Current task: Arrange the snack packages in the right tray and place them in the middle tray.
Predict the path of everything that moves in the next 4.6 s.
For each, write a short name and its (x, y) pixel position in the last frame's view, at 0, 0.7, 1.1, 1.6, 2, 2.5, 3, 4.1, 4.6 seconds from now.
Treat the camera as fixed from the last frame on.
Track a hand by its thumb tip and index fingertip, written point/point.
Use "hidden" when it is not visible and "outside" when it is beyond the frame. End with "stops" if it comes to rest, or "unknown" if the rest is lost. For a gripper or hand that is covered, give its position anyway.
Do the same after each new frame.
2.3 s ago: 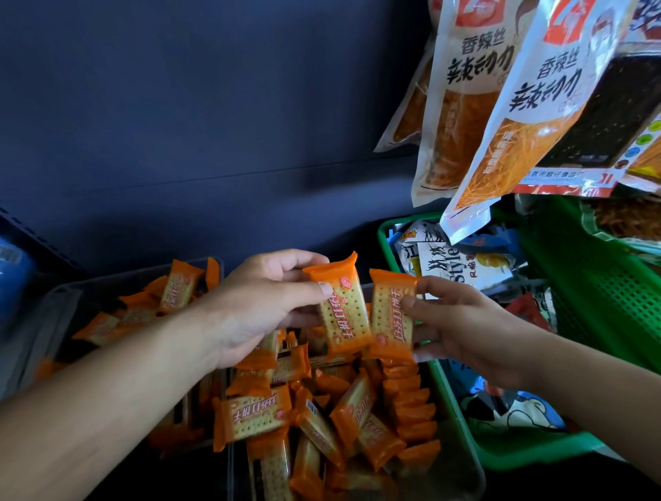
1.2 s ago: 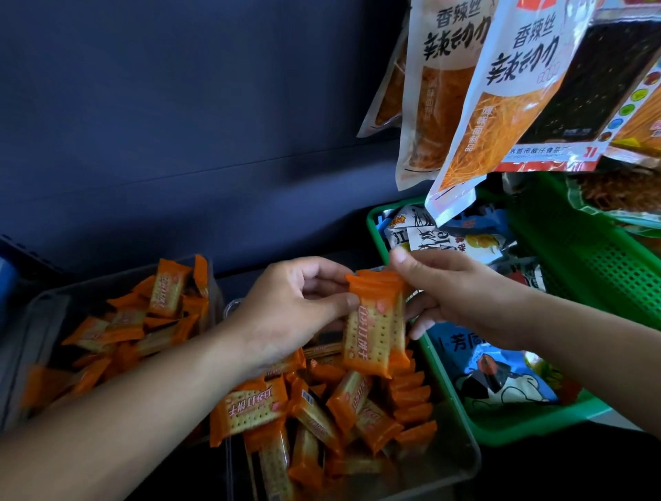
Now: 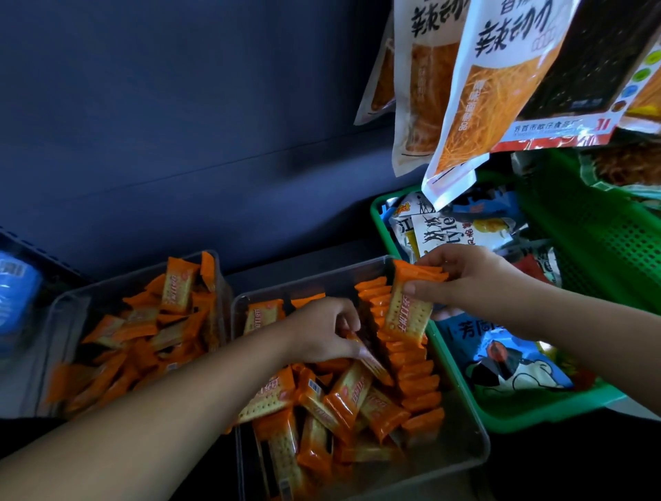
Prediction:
orange cracker packet: (415, 300) (398, 285) (386, 288) (400, 288) (391, 284) (380, 283) (395, 288) (419, 294) (420, 294)
orange cracker packet: (409, 307) (390, 294) (382, 292) (396, 294) (386, 289) (374, 286) (393, 293) (416, 300) (417, 301)
orange cracker packet: (369, 358) (346, 316) (352, 300) (347, 281) (365, 275) (360, 284) (390, 302) (413, 310) (413, 311)
orange cracker packet: hidden hidden hidden hidden hidden hidden hidden (348, 359) (356, 396)
left hand: (370, 351)/(360, 330) (343, 286)/(332, 274) (333, 270)/(344, 259) (315, 271)/(332, 235) (337, 294)/(343, 271) (349, 294)/(361, 247) (345, 341)/(339, 330) (366, 347)/(339, 354) (375, 391)/(355, 338)
right hand: (405, 289)/(412, 276) (388, 269)/(395, 258) (370, 275)/(374, 274) (389, 267)/(402, 264) (391, 249)/(397, 258) (384, 229)/(370, 262) (389, 300)/(393, 260) (414, 305)/(419, 273) (414, 307)/(419, 270)

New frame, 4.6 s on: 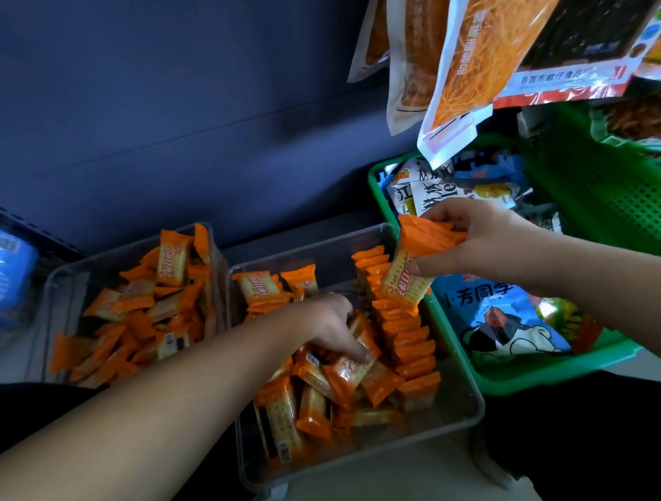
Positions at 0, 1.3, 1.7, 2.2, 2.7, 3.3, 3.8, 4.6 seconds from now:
orange cracker packet: (415, 258) (363, 252) (394, 266) (389, 267) (337, 263) (339, 269) hidden hidden
orange cracker packet: (412, 265) (362, 258) (394, 274) (389, 274) (336, 268) (341, 275) hidden hidden
orange cracker packet: (408, 276) (360, 267) (392, 283) (388, 284) (334, 277) (343, 283) hidden hidden
orange cracker packet: (353, 364) (300, 385) (327, 372) (327, 372) (327, 372) hidden hidden hidden
orange cracker packet: hidden (334, 308) (350, 311) (347, 327) (316, 320) (289, 270) (287, 249) (313, 235)
orange cracker packet: hidden hidden hidden hidden (301, 337) (297, 297) (300, 286) (366, 228)
left hand: (371, 358)/(353, 308) (312, 362)/(286, 340) (344, 337)/(345, 307) (327, 339)/(337, 317) (295, 344)/(314, 304) (294, 302)/(292, 285) (292, 287)/(291, 264) (326, 265)/(316, 248)
right hand: (409, 271)/(415, 234) (357, 267)/(362, 232) (394, 286)/(396, 247) (389, 285)/(393, 245) (336, 282)/(329, 238) (342, 288)/(338, 250) (326, 263)/(335, 252) (354, 220)/(372, 232)

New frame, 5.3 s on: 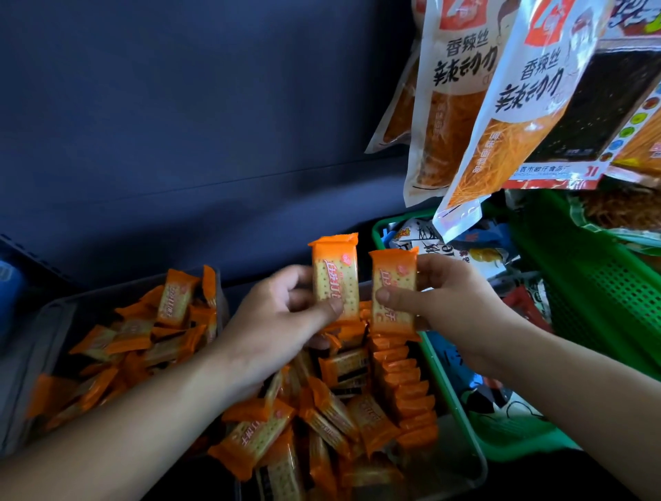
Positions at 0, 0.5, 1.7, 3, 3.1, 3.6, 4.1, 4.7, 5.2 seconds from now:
orange cracker packet: (337, 281) (372, 308) (437, 328) (376, 346) (357, 349) (357, 350) hidden hidden hidden
orange cracker packet: (395, 293) (399, 296) (444, 322) (380, 332) (362, 335) (356, 338) hidden hidden hidden
orange cracker packet: (345, 366) (345, 366) (352, 374) (304, 361) (294, 356) (289, 352) (308, 344) (366, 323) (373, 302)
orange cracker packet: hidden hidden hidden hidden hidden hidden (297, 352) (337, 315) (340, 300)
left hand: (340, 302)/(337, 279) (359, 318)/(361, 307) (355, 382)/(346, 361) (303, 389)/(298, 341) (300, 382)/(294, 341) (306, 375)/(290, 336) (333, 376)/(319, 334) (342, 325)/(350, 299) (357, 329)/(342, 282)
right hand: (373, 299)/(389, 274) (403, 263)/(384, 283) (428, 313)/(437, 293) (370, 349)/(375, 319) (352, 348)/(356, 321) (359, 355)/(345, 317) (318, 320)/(318, 318) (365, 304)/(377, 289) (380, 313)/(355, 263)

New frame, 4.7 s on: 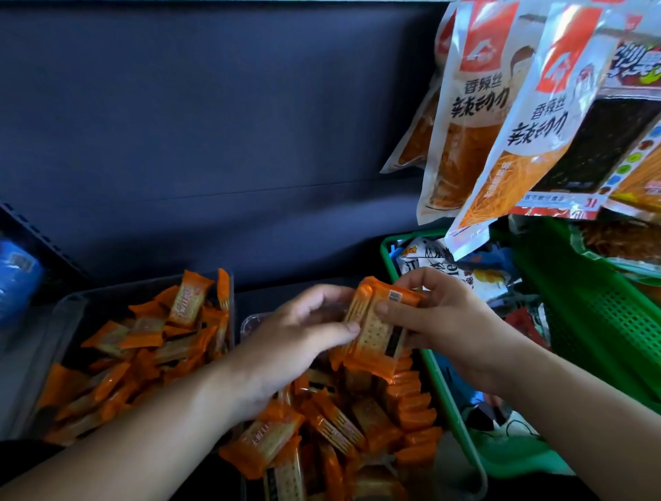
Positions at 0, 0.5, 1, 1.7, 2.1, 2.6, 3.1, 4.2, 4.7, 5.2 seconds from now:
orange cracker packet: (381, 329) (392, 308) (397, 316) (375, 313) (365, 327) (432, 360) (443, 369) (368, 378) hidden hidden
orange cracker packet: (353, 320) (356, 306) (336, 296) (365, 308) (355, 322) (428, 354) (439, 362) (367, 369) hidden hidden
orange cracker packet: hidden hidden hidden hidden hidden hidden (366, 419) (332, 379) (408, 375) (420, 383)
orange cracker packet: hidden hidden hidden hidden hidden hidden hidden (356, 456) (356, 456) (347, 434)
left hand: (358, 329)/(366, 306) (372, 334)/(359, 289) (347, 312)/(328, 272) (367, 315)/(336, 272) (381, 349)/(367, 300) (380, 426)/(370, 394) (369, 428)/(372, 409) (309, 387)/(329, 357) (364, 408)/(377, 373) (351, 436)/(340, 417)
right hand: (379, 312)/(390, 299) (395, 319)/(372, 273) (402, 282)/(391, 299) (379, 310)/(380, 291) (368, 338)/(364, 294) (413, 354)/(437, 351) (426, 359)/(429, 334) (371, 394)/(370, 344) (412, 363)/(407, 336) (424, 372)/(418, 347)

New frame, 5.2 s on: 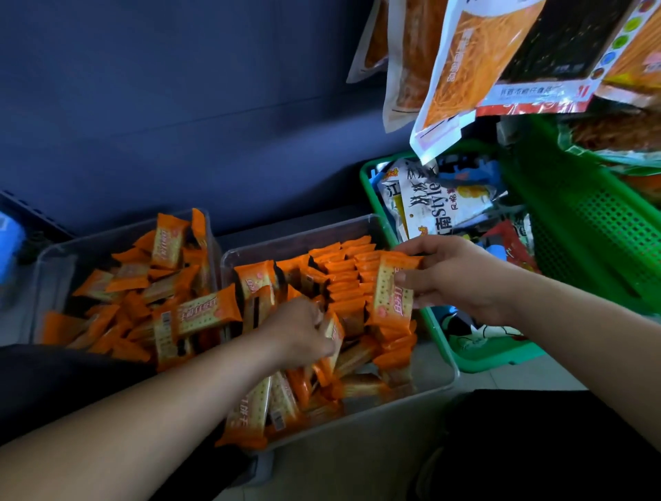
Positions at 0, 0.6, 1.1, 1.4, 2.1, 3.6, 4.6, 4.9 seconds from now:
orange cracker packet: (393, 292) (381, 252) (378, 264) (406, 275) (424, 286) (352, 316) hidden hidden
orange cracker packet: (328, 346) (346, 266) (370, 270) (400, 281) (420, 293) (349, 327) (355, 332) (357, 333)
orange cracker packet: (356, 356) (356, 356) (356, 356) (356, 356) (361, 367) (295, 308) (391, 288) (396, 261)
orange cracker packet: hidden hidden hidden hidden hidden (278, 296) (362, 283) (350, 265)
left hand: (333, 347)/(321, 333) (349, 283)/(344, 275) (370, 280)/(370, 275) (365, 337)/(356, 323) (352, 382)/(355, 360) (304, 319)/(282, 301) (391, 315)/(378, 284) (356, 286)/(354, 271)
right hand: (396, 282)/(392, 260) (387, 262)/(388, 240) (378, 252)/(372, 256) (391, 267)/(398, 262) (411, 276)/(417, 273) (352, 330)/(345, 302) (386, 278)/(380, 283) (389, 242)/(391, 250)

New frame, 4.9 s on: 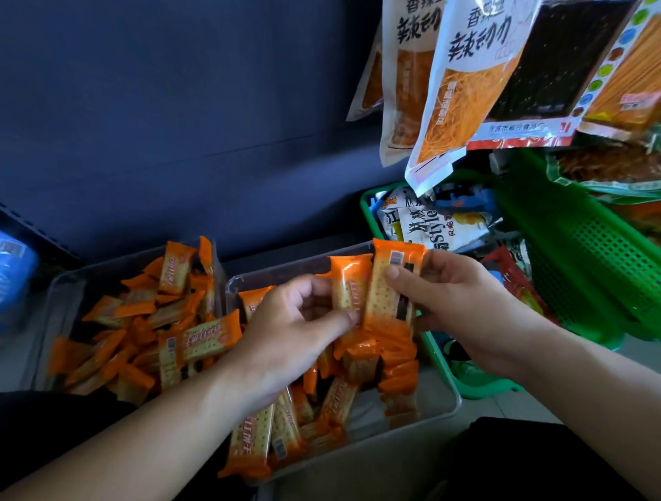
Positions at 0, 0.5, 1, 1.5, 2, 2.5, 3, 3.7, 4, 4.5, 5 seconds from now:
orange cracker packet: (393, 289) (364, 287) (381, 284) (404, 300) (391, 325) (429, 355) (442, 357) (438, 350) (433, 348) stops
orange cracker packet: (350, 292) (332, 280) (336, 281) (355, 294) (374, 322) (420, 348) (433, 347) (429, 342) (423, 339) stops
left hand: (356, 313)/(354, 299) (339, 288)/(326, 273) (330, 283)/(335, 266) (338, 293)/(343, 275) (363, 309)/(367, 294) (366, 381)/(340, 385) (374, 406)/(362, 395) (358, 401)/(368, 373) (356, 387)/(366, 376) (361, 380)/(355, 349) (346, 379)/(345, 361)
right hand: (386, 271)/(390, 278) (360, 290)/(384, 279) (382, 265)/(379, 266) (392, 286)/(397, 263) (371, 320)/(366, 302) (418, 346)/(430, 326) (426, 342)/(440, 328) (423, 336)/(433, 320) (419, 337)/(430, 319) (417, 329)/(428, 309) (420, 334)/(431, 315)

